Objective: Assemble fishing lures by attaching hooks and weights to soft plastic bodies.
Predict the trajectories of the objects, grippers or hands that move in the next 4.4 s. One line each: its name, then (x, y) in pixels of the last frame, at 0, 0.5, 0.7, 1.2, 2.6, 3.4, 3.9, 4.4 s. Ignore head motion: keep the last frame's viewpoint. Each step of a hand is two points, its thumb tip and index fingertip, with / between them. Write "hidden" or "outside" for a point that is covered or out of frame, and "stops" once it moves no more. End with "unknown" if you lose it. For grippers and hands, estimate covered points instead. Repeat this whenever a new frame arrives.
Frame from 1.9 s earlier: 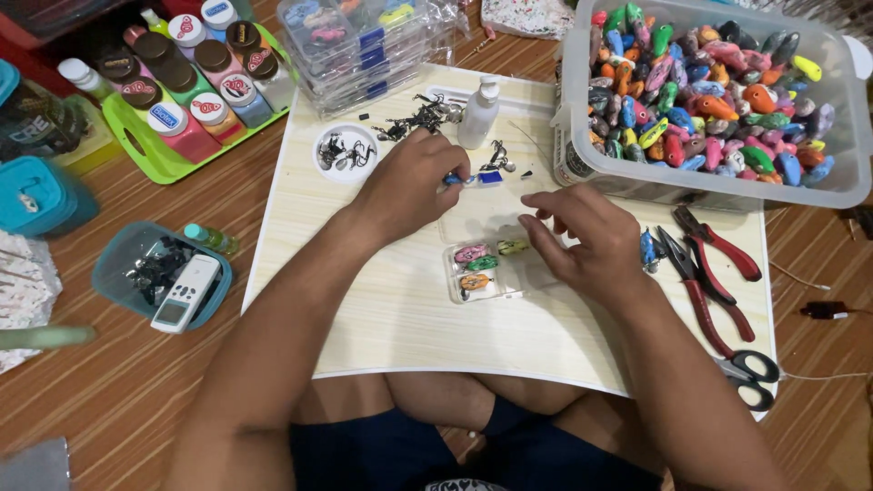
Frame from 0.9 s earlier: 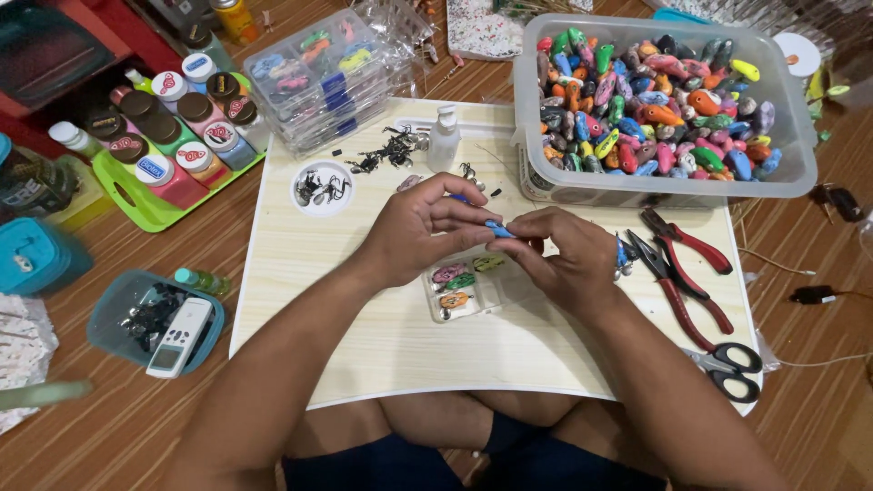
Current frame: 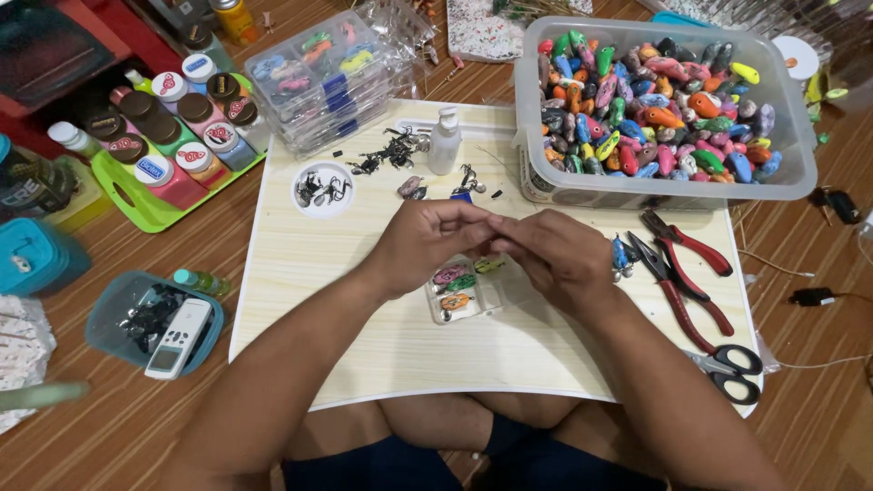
blue fishing lure: (503, 225) (507, 220) (512, 219) (509, 222) (472, 302) (470, 320) (460, 324) (466, 320)
left hand: (489, 230)/(501, 220) (482, 218)/(490, 221) (492, 236)/(493, 192) (493, 236)/(498, 205) (442, 200)/(434, 186) (409, 218)/(408, 199) (413, 219)/(413, 196) (430, 211)/(425, 191)
right hand: (496, 237)/(496, 227) (515, 221)/(508, 211) (522, 225)/(534, 214) (511, 228)/(510, 201) (480, 312)/(475, 297) (480, 333)/(480, 312) (479, 327)/(475, 319) (504, 241)/(497, 226)

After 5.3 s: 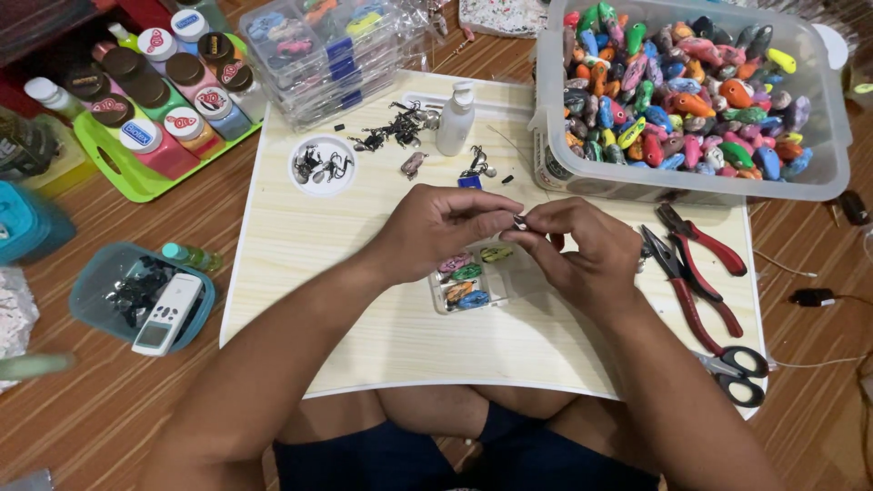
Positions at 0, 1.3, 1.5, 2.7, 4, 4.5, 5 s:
black fishing lure: (520, 222) (523, 222) (525, 217) (528, 217) (529, 225) (518, 254) (518, 262)
left hand: (500, 223)/(513, 211) (503, 218)/(517, 217) (498, 213)/(510, 217) (508, 228)/(519, 201) (509, 233)/(515, 209) (501, 237)/(505, 211) (494, 254)/(494, 234)
right hand: (515, 224)/(531, 216) (530, 226)/(514, 230) (528, 223)/(511, 229) (527, 217)/(533, 196) (528, 237)/(550, 210) (535, 265)/(535, 256) (524, 274)/(520, 257)

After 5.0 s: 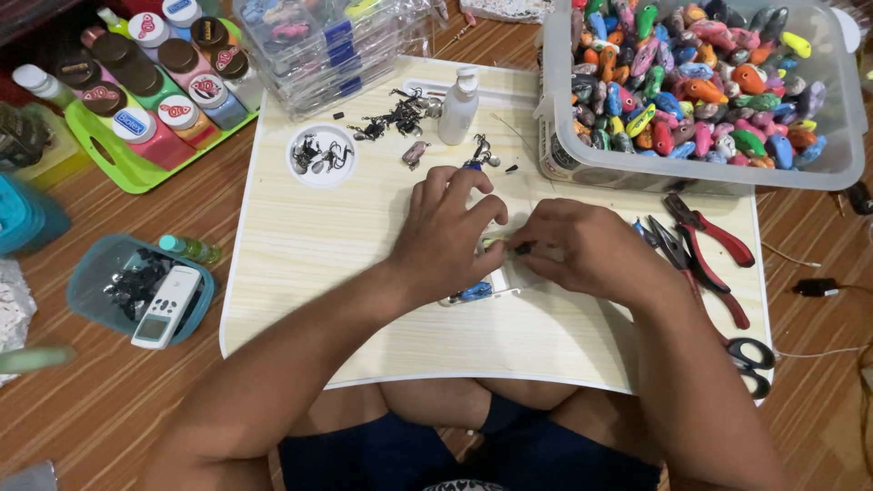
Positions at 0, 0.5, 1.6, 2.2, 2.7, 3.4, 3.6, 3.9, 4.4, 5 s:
pinkish-brown fishing lure: (415, 153) (415, 153) (416, 151) (470, 183) (529, 219) (543, 215) (544, 211) (536, 211) (524, 210) (533, 205)
left hand: (497, 241)/(498, 221) (498, 238)/(497, 226) (417, 165)/(415, 149) (508, 222)/(503, 187) (515, 221)/(511, 186) (513, 214)/(527, 199) (516, 216)/(528, 203) (512, 219)/(526, 215) (501, 190)/(509, 181) (517, 221)/(533, 185)
right hand: (528, 260)/(524, 243) (526, 266)/(531, 250) (543, 212)/(541, 202) (528, 221)/(523, 207) (528, 222)/(540, 216) (531, 219)/(555, 206) (529, 218)/(548, 194) (538, 224)/(529, 221) (534, 212)/(528, 206) (537, 215)/(554, 176)

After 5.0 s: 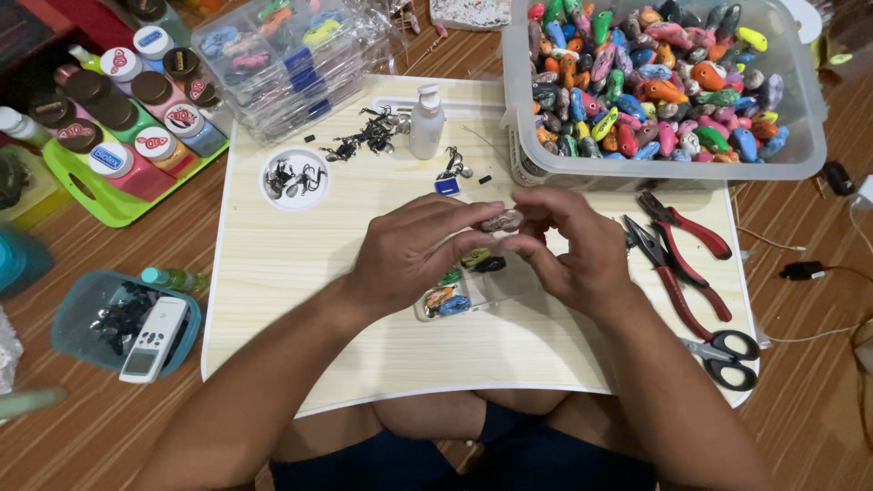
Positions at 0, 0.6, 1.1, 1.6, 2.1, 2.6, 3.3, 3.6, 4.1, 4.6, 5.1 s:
pinkish-brown fishing lure: (501, 222) (506, 231) (510, 224) (510, 226) (520, 251) (504, 288) (499, 282) (493, 265) (486, 258) (491, 251) (491, 251)
small clear tackle box with blue latch: (468, 277) (468, 277) (468, 277) (468, 277) (468, 277) (468, 277) (466, 278) (460, 261) (453, 250) stops
left hand: (486, 241)/(496, 204) (492, 241)/(504, 212) (481, 231)/(491, 193) (487, 241)/(491, 221) (476, 239)/(480, 217) (411, 226)/(410, 214) (396, 208)/(388, 213) (402, 192)/(398, 182) (396, 184)/(391, 157) (422, 171)/(404, 128) (443, 149)/(415, 110)
right hand: (507, 232)/(520, 192) (515, 216)/(520, 221) (517, 229)/(520, 204) (520, 230)/(520, 211) (524, 257)/(520, 243) (516, 298)/(518, 284) (514, 292)/(523, 280) (508, 277)/(512, 266) (499, 265)/(498, 249) (503, 226)/(502, 213) (494, 219)/(496, 202)

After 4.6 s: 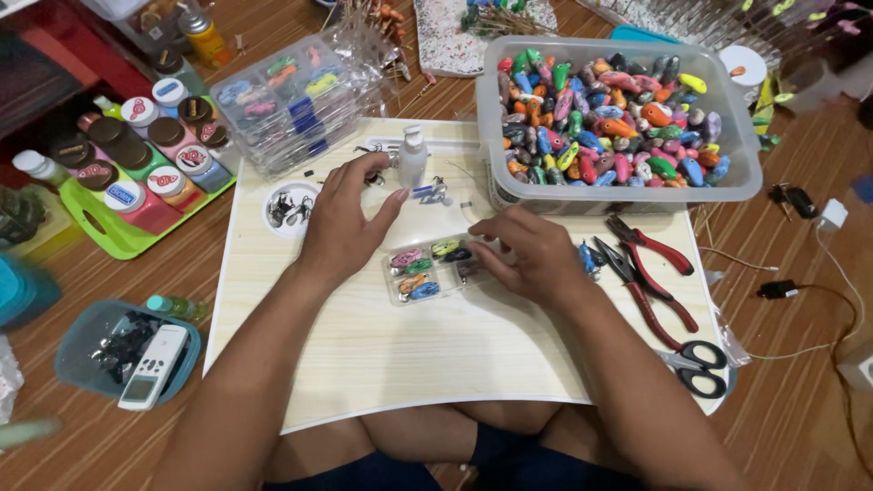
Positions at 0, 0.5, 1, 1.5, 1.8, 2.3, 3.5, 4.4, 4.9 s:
white pump bottle: (412, 160) (405, 165) (446, 206) (426, 190) (424, 185) (425, 185) (339, 171) (330, 159) (330, 159)
left hand: (402, 196)/(385, 160) (422, 178)/(397, 145) (453, 226)/(450, 160) (442, 210)/(420, 170) (439, 204)/(418, 166) (436, 202)/(419, 163) (353, 191)/(335, 136) (401, 176)/(399, 164) (394, 169)/(394, 158)
right hand: (476, 243)/(474, 231) (466, 237)/(467, 221) (473, 237)/(484, 193) (475, 242)/(480, 180) (491, 234)/(478, 180) (495, 234)/(477, 183) (520, 230)/(504, 201) (534, 225)/(534, 206) (533, 223)/(541, 206)

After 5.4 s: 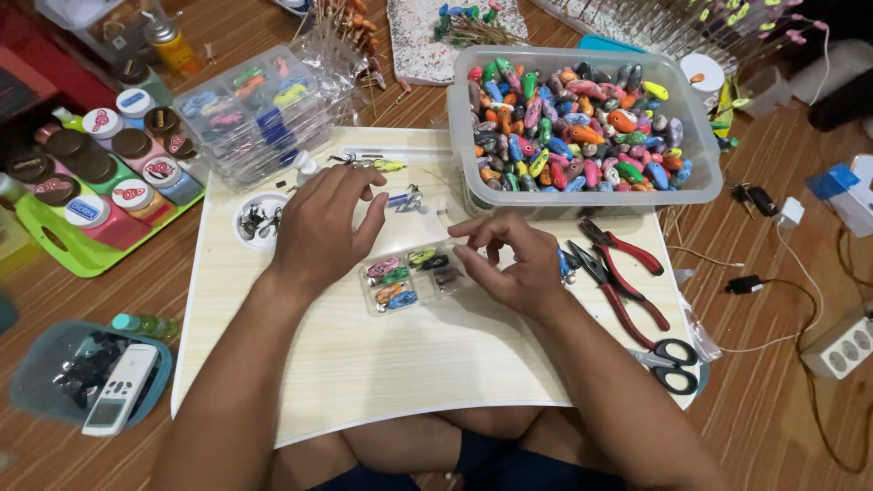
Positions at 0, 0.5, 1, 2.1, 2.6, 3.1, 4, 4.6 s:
red soft lure body: hidden hidden hidden (558, 170) (553, 159) (520, 172) (451, 226) (446, 221)
left hand: (381, 192)/(381, 180) (382, 190)/(380, 178) (381, 192)/(382, 181) (380, 191)/(380, 175) (392, 195)/(392, 182) (409, 208)/(408, 193) (441, 225)/(443, 201) (446, 234)/(445, 206)
right hand: (455, 247)/(481, 248) (489, 217)/(517, 221) (461, 240)/(485, 240) (566, 173)/(595, 152) (561, 167)/(582, 151) (528, 177)/(544, 182) (458, 245)/(498, 220) (459, 241)/(491, 218)

